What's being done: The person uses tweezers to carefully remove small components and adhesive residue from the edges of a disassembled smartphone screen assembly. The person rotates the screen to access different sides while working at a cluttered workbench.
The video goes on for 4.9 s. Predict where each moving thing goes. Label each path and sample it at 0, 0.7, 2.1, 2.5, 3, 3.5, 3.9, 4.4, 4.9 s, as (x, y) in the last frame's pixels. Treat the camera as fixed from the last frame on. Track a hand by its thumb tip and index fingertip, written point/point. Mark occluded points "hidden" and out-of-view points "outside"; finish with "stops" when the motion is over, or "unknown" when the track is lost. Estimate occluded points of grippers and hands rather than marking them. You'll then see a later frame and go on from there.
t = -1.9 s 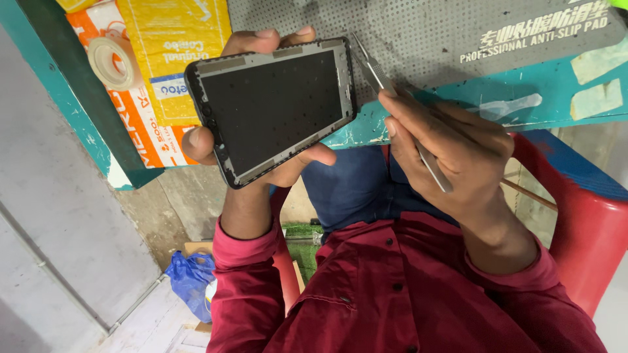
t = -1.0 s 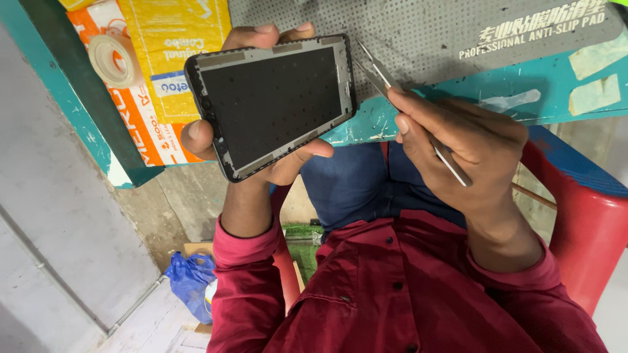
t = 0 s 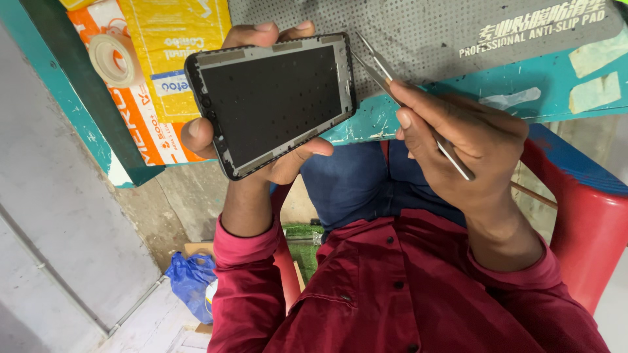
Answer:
metal tweezers: (415, 110) (419, 107) (414, 108) (412, 106) (423, 97) (419, 97) (428, 89) (464, 51) (457, 63)
left hand: (259, 146)/(266, 39) (301, 152)/(265, 36) (204, 128)/(261, 38) (216, 128)/(258, 41) (204, 127)/(252, 40) (209, 129)/(245, 44) (206, 127)/(248, 45) (268, 155)/(244, 54) (263, 155)/(240, 49)
right hand: (398, 107)/(399, 81) (407, 105)/(407, 76) (399, 107)/(399, 83) (398, 104)/(397, 76) (411, 94)/(405, 68) (406, 91)/(400, 73) (413, 81)/(407, 58) (435, 39)/(421, 32) (434, 48)/(427, 37)

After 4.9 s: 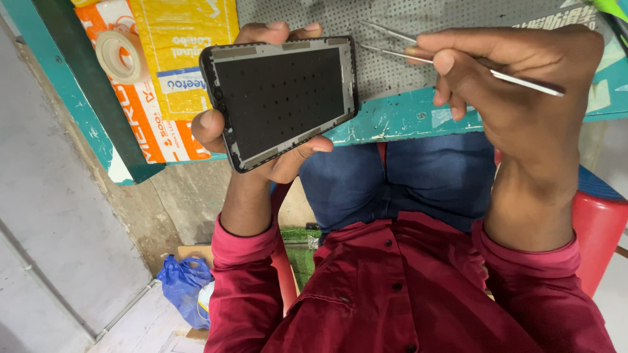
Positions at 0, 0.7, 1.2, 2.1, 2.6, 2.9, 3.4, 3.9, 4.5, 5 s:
metal tweezers: (461, 63) (456, 67) (454, 65) (449, 72) (451, 76) (453, 76) (459, 72) (457, 71) (458, 74) (454, 70)
left hand: (273, 147)/(254, 43) (251, 137)/(258, 39) (279, 147)/(257, 41) (232, 126)/(259, 38) (296, 150)/(257, 48) (274, 139)/(260, 38) (252, 132)/(261, 38) (275, 142)/(259, 39) (259, 134)/(258, 39) (289, 147)/(259, 41)
right hand: (439, 48)/(433, 38) (436, 51)/(427, 44) (430, 52)/(424, 42) (431, 60)/(423, 52) (429, 64)/(425, 48) (431, 62)/(427, 54) (438, 58)/(433, 49) (434, 58)/(429, 49) stops

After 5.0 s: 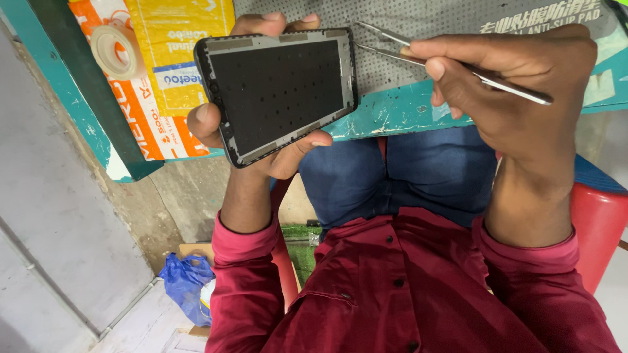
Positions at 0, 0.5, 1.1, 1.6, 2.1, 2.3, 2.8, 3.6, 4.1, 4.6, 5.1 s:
left hand: (288, 146)/(256, 40) (291, 148)/(256, 48) (288, 146)/(252, 39) (323, 150)/(224, 80) (322, 152)/(227, 83) (318, 150)/(233, 69) (329, 148)/(220, 93) (330, 145)/(219, 98) (333, 144)/(218, 103) (329, 146)/(221, 91) (306, 150)/(238, 51)

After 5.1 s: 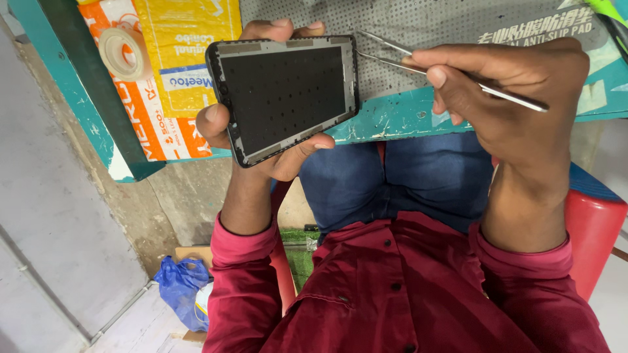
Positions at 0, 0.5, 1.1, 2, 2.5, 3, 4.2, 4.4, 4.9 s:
left hand: (309, 151)/(246, 52) (316, 154)/(247, 72) (252, 128)/(264, 38) (337, 145)/(226, 100) (335, 146)/(227, 92) (337, 147)/(227, 101) (336, 148)/(230, 102) (331, 151)/(232, 86) (336, 146)/(230, 94)

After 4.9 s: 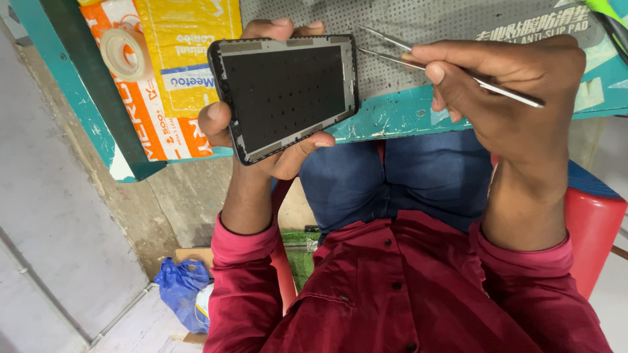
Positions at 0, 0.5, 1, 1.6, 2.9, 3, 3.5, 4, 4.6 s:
black smartphone screen assembly: (286, 94) (283, 95) (283, 95) (285, 94) (284, 93) (284, 94) (284, 95) (284, 100) (272, 104)
metal tweezers: (451, 71) (449, 74) (448, 77) (451, 73) (446, 68) (445, 67) (456, 68) (443, 97) (437, 155)
left hand: (335, 145)/(230, 93) (335, 146)/(228, 100) (333, 148)/(230, 94) (338, 144)/(228, 101) (323, 150)/(242, 61) (329, 149)/(236, 73) (339, 144)/(228, 105) (338, 148)/(228, 110) (333, 157)/(215, 125)
right hand: (428, 59)/(425, 47) (426, 63)/(422, 52) (428, 64)/(423, 54) (429, 62)/(425, 50) (428, 57)/(421, 46) (426, 57)/(419, 46) (435, 54)/(429, 45) (427, 96)/(426, 76) (418, 143)/(414, 112)

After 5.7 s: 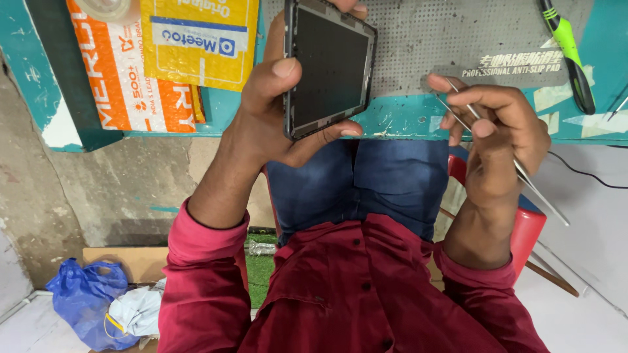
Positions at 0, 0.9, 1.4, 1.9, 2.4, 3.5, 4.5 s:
metal tweezers: (504, 156) (500, 150) (467, 160) (522, 157) (550, 143) (454, 115) (440, 108)
left hand: (361, 137)/(290, 72) (366, 140)/(290, 73) (361, 139)/(295, 74) (364, 135)/(297, 70) (366, 138)/(295, 74) (328, 118)/(328, 11) (281, 90)/(327, 5)
right hand: (482, 119)/(462, 100) (476, 102)/(465, 89) (446, 121)/(449, 95) (522, 124)/(486, 99) (538, 112)/(514, 88) (418, 102)/(442, 80) (424, 96)/(426, 75)

